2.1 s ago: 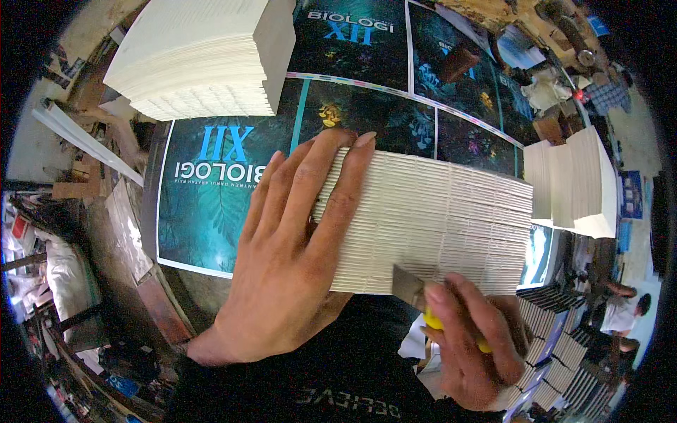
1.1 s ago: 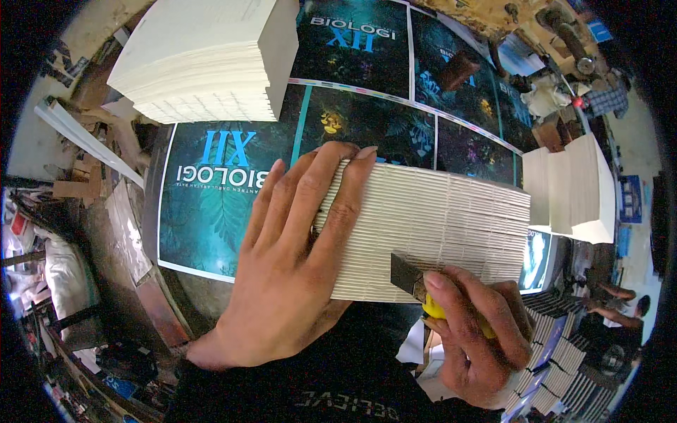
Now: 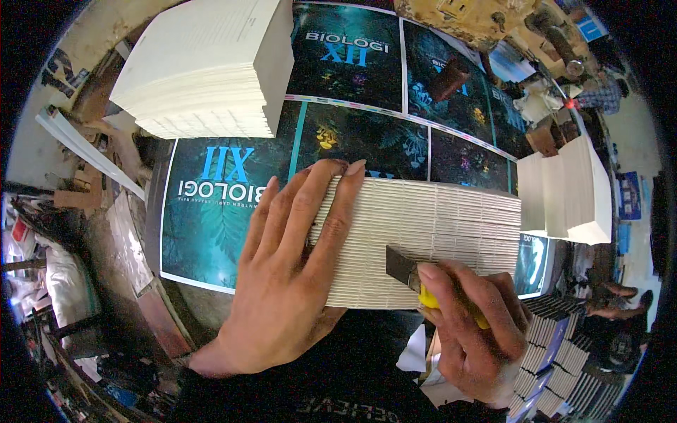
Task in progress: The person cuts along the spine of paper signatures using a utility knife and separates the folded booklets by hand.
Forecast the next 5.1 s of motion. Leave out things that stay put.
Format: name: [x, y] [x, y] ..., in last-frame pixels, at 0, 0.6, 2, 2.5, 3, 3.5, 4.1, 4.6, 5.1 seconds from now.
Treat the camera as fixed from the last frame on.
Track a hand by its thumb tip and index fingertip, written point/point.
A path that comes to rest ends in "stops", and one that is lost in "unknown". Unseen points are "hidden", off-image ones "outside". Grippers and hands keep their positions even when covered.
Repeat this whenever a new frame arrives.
yellow utility knife: [432, 292] [433, 290] [440, 259] [437, 269] [434, 265] [448, 253] [436, 251] [432, 252] [499, 179]
stack of folded paper signatures: [417, 241] [416, 242] [419, 247] [421, 250] [420, 248] [419, 249] [419, 249] [423, 249] [432, 245]
left hand: [339, 281]/[355, 165] [351, 284]/[361, 171] [348, 289]/[358, 181] [350, 288]/[362, 179] [355, 285]/[363, 180] [343, 290]/[363, 178] [344, 294]/[375, 184] [346, 292]/[379, 184] [359, 286]/[380, 173]
right hand: [441, 309]/[429, 272] [442, 311]/[433, 268] [437, 278]/[430, 247] [450, 289]/[433, 251] [448, 289]/[432, 248] [446, 272]/[441, 232] [447, 273]/[433, 231] [445, 275]/[431, 231] [498, 185]/[503, 170]

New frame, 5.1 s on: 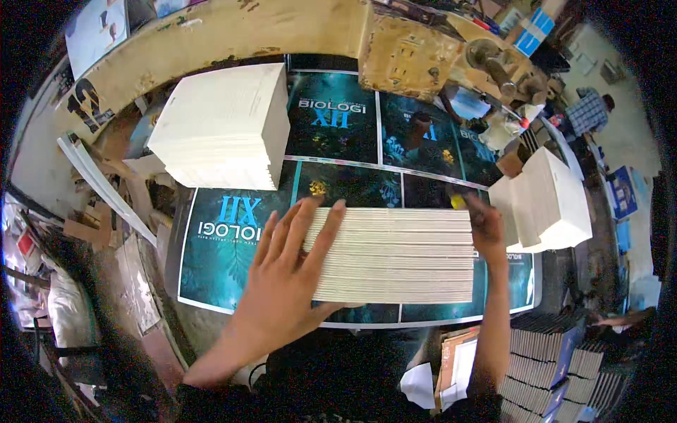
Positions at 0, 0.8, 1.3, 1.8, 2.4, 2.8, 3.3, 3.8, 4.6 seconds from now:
stack of folded paper signatures: [389, 256] [373, 260] [371, 259] [362, 253] [359, 253] [362, 262] [364, 252] [366, 258] [376, 257]
left hand: [340, 298]/[340, 205] [363, 290]/[403, 216] [356, 268]/[396, 200] [380, 232]/[398, 182] [380, 198]/[381, 180] [395, 182]/[389, 189] [393, 201]/[366, 206] [350, 285]/[358, 207] [344, 309]/[303, 240]
right hand: [464, 210]/[468, 196] [401, 326]/[410, 321] [398, 315]/[397, 298] [398, 320]/[405, 291] [399, 315]/[412, 256] [397, 312]/[414, 242] [399, 296]/[410, 238] [398, 295]/[420, 223] [403, 305]/[429, 248]

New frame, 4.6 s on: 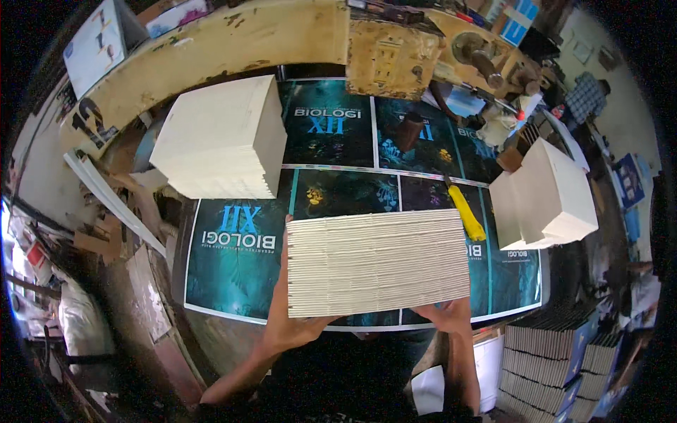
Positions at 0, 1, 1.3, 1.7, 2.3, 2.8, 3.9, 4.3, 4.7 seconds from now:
stack of folded paper signatures: [378, 262] [346, 245] [333, 257] [338, 259] [345, 256] [219, 109] [209, 110] stops
stack of folded paper signatures: [559, 191] [559, 191] [559, 191] [559, 191] [559, 191] [559, 191] [559, 191] [548, 195] [543, 199]
left hand: [343, 314]/[303, 247] [308, 295]/[268, 167] [297, 301]/[261, 173] [312, 304]/[295, 234] [270, 303]/[256, 216] [133, 129]/[165, 116] [115, 119]/[105, 104] [437, 220]/[437, 194] [538, 209]/[524, 220]
right hand: [404, 309]/[429, 251] [377, 315]/[413, 224] [352, 308]/[383, 244] [366, 394]/[485, 188] [397, 324]/[426, 231] [303, 119]/[305, 104] [551, 164]/[566, 163] [587, 212]/[572, 233] [582, 267]/[546, 258]

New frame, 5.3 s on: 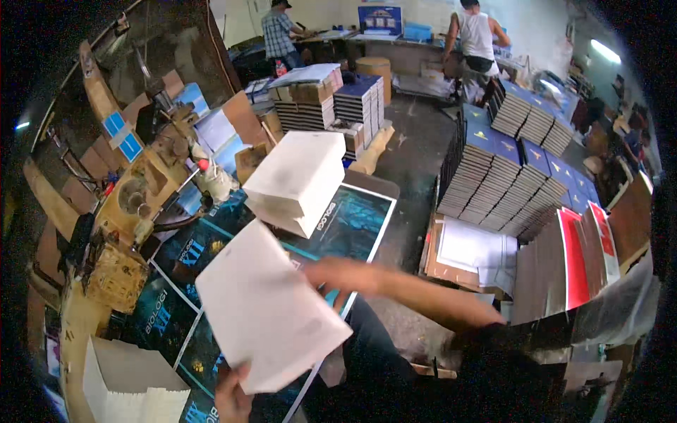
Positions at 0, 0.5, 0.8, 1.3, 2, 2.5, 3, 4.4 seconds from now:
stack of folded paper signatures: [270, 309] [236, 394] [255, 392] [259, 353] [280, 377] [272, 369] [252, 356] [273, 359]
left hand: [240, 366]/[235, 341] [222, 411]/[190, 389] [247, 403]/[229, 395] [258, 391]/[224, 381] [286, 410]/[260, 403] [274, 399]/[249, 387] [257, 392]/[193, 370] [247, 392]/[220, 363]
right hand: [301, 276]/[295, 276] [271, 385]/[242, 340] [285, 383]/[256, 338] [292, 374]/[265, 319] [300, 390]/[268, 313] outside/[203, 312] [306, 365]/[243, 308] [324, 369]/[299, 345]

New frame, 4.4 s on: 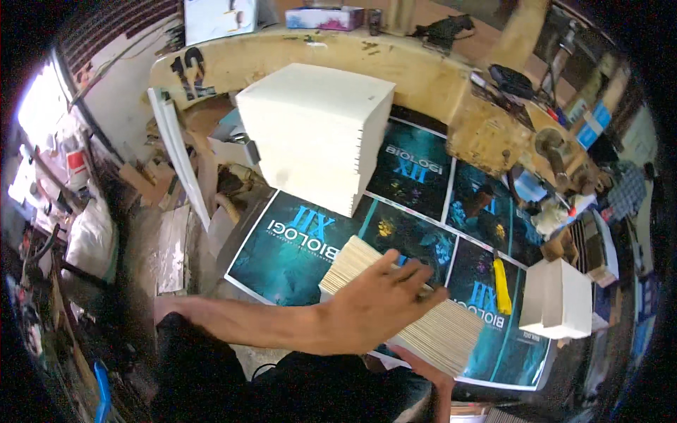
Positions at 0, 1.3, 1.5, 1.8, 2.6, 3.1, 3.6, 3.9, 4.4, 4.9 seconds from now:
stack of folded paper signatures: [407, 312] [419, 254] [416, 275] [394, 309] [399, 312] [418, 313] [414, 322] [411, 324] [433, 286] [430, 271]
left hand: [401, 318]/[441, 290] [394, 318]/[397, 265] [354, 307]/[342, 230] [366, 339]/[358, 233] [310, 298]/[321, 279] [353, 287]/[335, 217] [411, 304]/[431, 265] [429, 310]/[474, 269] [437, 249]/[443, 206] [424, 215]/[408, 176]
right hand: [392, 357]/[412, 326] [412, 345]/[468, 294] [430, 344]/[474, 288] [423, 354]/[445, 292] [420, 358]/[488, 309] [425, 357]/[494, 318] [421, 386]/[442, 366] [423, 379]/[444, 338] [461, 357]/[484, 329] [484, 354]/[508, 329]

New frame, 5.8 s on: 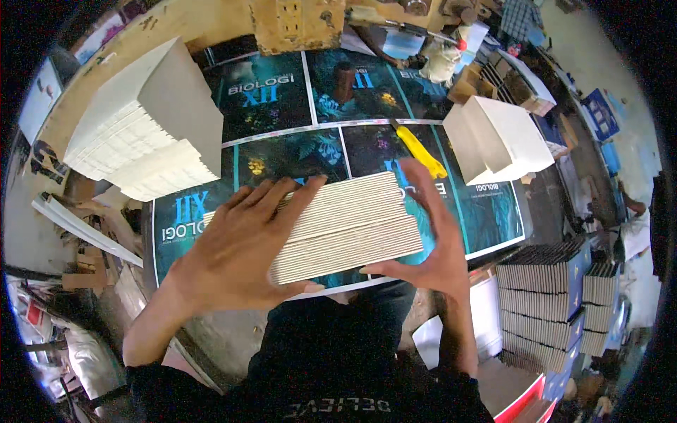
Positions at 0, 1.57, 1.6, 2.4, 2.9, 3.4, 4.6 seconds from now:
yellow utility knife: [419, 151] [419, 151] [419, 151] [420, 147] [433, 285] [427, 291] [418, 281]
stack of folded paper signatures: [323, 227] [320, 234] [320, 234] [317, 231] [316, 242] stops
left hand: [311, 283]/[318, 180] [339, 258]/[319, 152] [342, 267]/[320, 153] [337, 275]/[304, 171] [316, 279]/[308, 189] [311, 277]/[308, 186] [322, 275]/[307, 189]
right hand: [370, 264]/[408, 164] [379, 299]/[393, 290] [381, 297]/[395, 288] [421, 165]/[426, 146] [427, 313]/[416, 261] [434, 299]/[410, 276] [419, 293]/[399, 263]

